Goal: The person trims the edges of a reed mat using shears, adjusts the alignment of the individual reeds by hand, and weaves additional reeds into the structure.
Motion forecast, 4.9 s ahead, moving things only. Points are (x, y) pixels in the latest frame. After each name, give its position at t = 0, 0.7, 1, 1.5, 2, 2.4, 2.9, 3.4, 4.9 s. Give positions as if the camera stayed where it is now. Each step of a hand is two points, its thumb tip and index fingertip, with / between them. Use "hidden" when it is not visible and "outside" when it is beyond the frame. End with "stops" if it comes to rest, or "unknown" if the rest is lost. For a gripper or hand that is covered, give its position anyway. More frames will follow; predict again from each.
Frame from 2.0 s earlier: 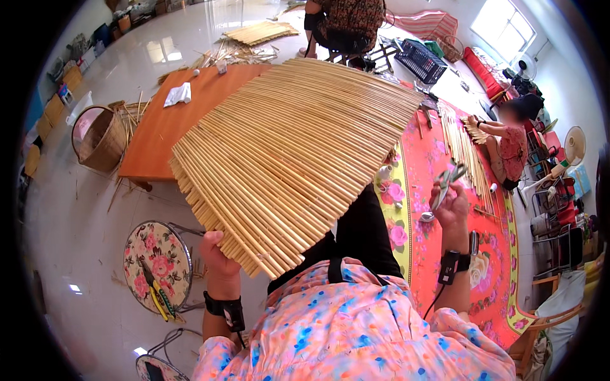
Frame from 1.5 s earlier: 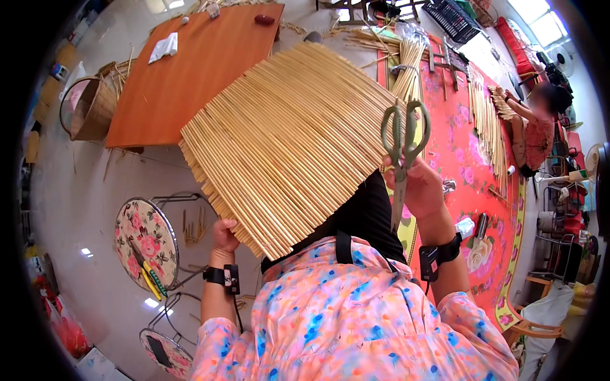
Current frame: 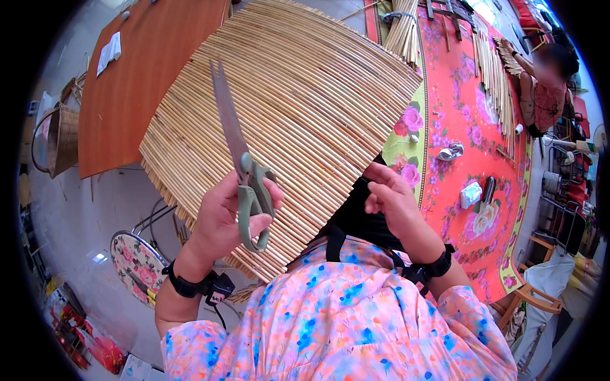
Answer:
green-handled scissors: (245, 170) (296, 208) (310, 236) (325, 226) (328, 222) (323, 223) (282, 219) (145, 130) (127, 122)
left hand: (273, 221)/(268, 182) (290, 262)/(298, 239) (291, 281)/(304, 264) (307, 271)/(312, 254) (306, 265)/(309, 244) (302, 265)/(305, 245) (278, 255)/(272, 236) (154, 151)/(145, 151) (324, 223)/(318, 218)
right hand: (370, 182)/(361, 171) (368, 191)/(361, 192) (376, 187)/(368, 188) (373, 191)/(369, 195) (372, 191)/(368, 192) (367, 190)/(362, 190) (391, 172)/(384, 169) (400, 155)/(392, 153) (335, 173)/(314, 172)

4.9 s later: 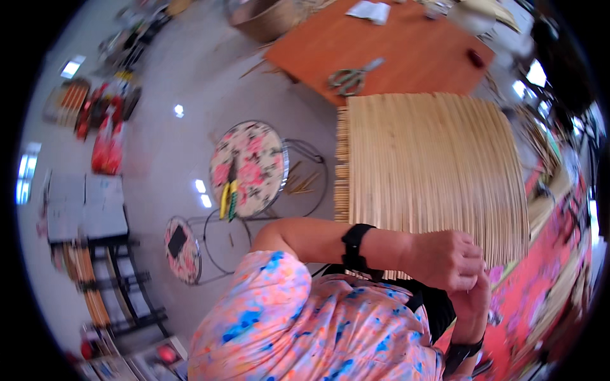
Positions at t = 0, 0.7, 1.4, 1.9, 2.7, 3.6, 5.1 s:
left hand: (458, 281)/(462, 275) (276, 162)/(270, 164) (274, 168)/(265, 168) (373, 185)/(386, 159) (452, 243)/(457, 239) (446, 242)/(455, 231) (461, 244)/(461, 242)
right hand: (474, 260)/(462, 250) (501, 260)/(494, 264) (497, 271)/(488, 275) (485, 273)/(478, 272) (463, 256)/(468, 252) (459, 250)/(461, 252) (459, 248)/(461, 245)

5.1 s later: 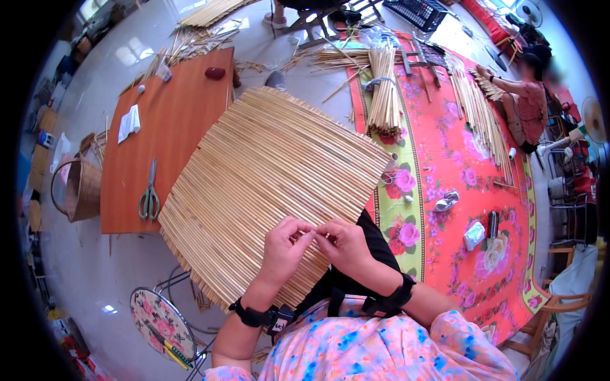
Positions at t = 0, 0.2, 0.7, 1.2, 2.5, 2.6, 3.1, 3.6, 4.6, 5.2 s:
left hand: (312, 234)/(312, 232) (312, 235)/(313, 233) (315, 237)/(313, 234) (316, 235)/(313, 234) (315, 229)/(314, 228) (315, 230)/(315, 228) (317, 233)/(316, 229) (318, 236)/(317, 233) (302, 239)/(301, 238) (316, 235)/(316, 230)
right hand: (316, 238)/(316, 233) (318, 238)/(318, 233) (324, 237)/(322, 231) (329, 233)/(331, 231) (324, 233)/(325, 227) (324, 234)/(324, 227) (325, 234)/(324, 228) (325, 231)/(326, 228) (317, 235)/(316, 230) (323, 232)/(321, 231)

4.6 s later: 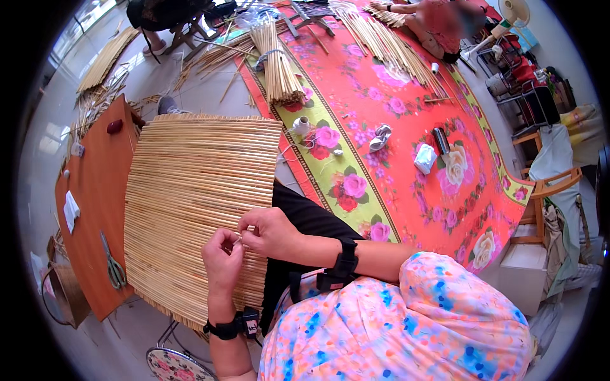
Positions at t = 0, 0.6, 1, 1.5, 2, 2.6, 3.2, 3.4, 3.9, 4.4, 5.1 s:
left hand: (238, 240)/(237, 240) (246, 231)/(245, 227) (248, 230)/(247, 227) (236, 242)/(235, 242) (244, 245)/(241, 243) (241, 231)/(241, 231) (235, 228)/(235, 230) (237, 238)/(235, 239) (248, 253)/(244, 251) (247, 255)/(243, 252) (249, 246)/(249, 244)
right hand: (246, 232)/(243, 227) (250, 225)/(250, 225) (253, 225)/(252, 224) (260, 219)/(261, 217) (264, 224)/(263, 221) (258, 225)/(254, 216) (253, 230)/(257, 227) (260, 222)/(262, 220) (260, 210)/(261, 206) (263, 214)/(256, 204) (261, 228)/(263, 226)

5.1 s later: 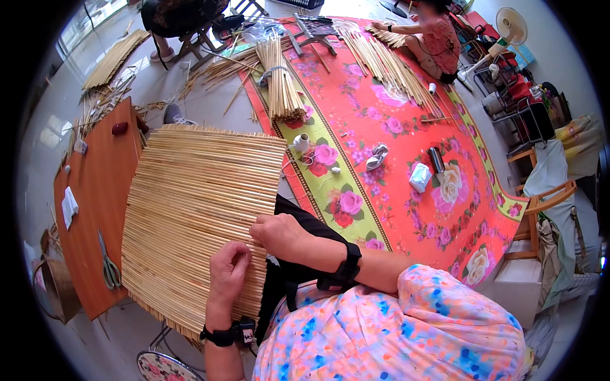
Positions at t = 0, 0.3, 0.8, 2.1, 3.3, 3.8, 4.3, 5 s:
left hand: (248, 255)/(248, 253) (229, 250)/(228, 250) (243, 254)/(242, 257) (252, 251)/(254, 248) (250, 252)/(247, 251) (246, 244)/(245, 245) (244, 245)/(244, 245) (244, 249)/(242, 246)
right hand: (260, 239)/(261, 236) (263, 239)/(265, 237) (262, 235)/(263, 233) (261, 236)/(250, 228) (259, 242)/(255, 238) (257, 238)/(255, 235) (253, 241)/(251, 236) (265, 236)/(268, 234)

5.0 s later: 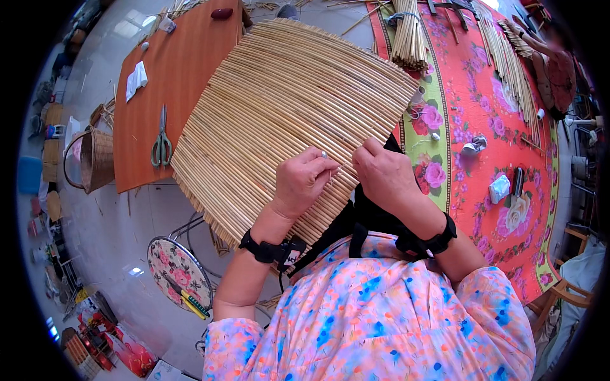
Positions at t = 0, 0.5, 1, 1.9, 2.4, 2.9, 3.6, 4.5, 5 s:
right hand: (361, 166)/(364, 166) (365, 165)/(367, 164) (352, 151)/(352, 158) (351, 167)/(354, 161) (348, 167)/(339, 149) (352, 180)/(353, 176) (347, 164)/(346, 160) (345, 168)/(346, 164) (352, 161)/(352, 156)

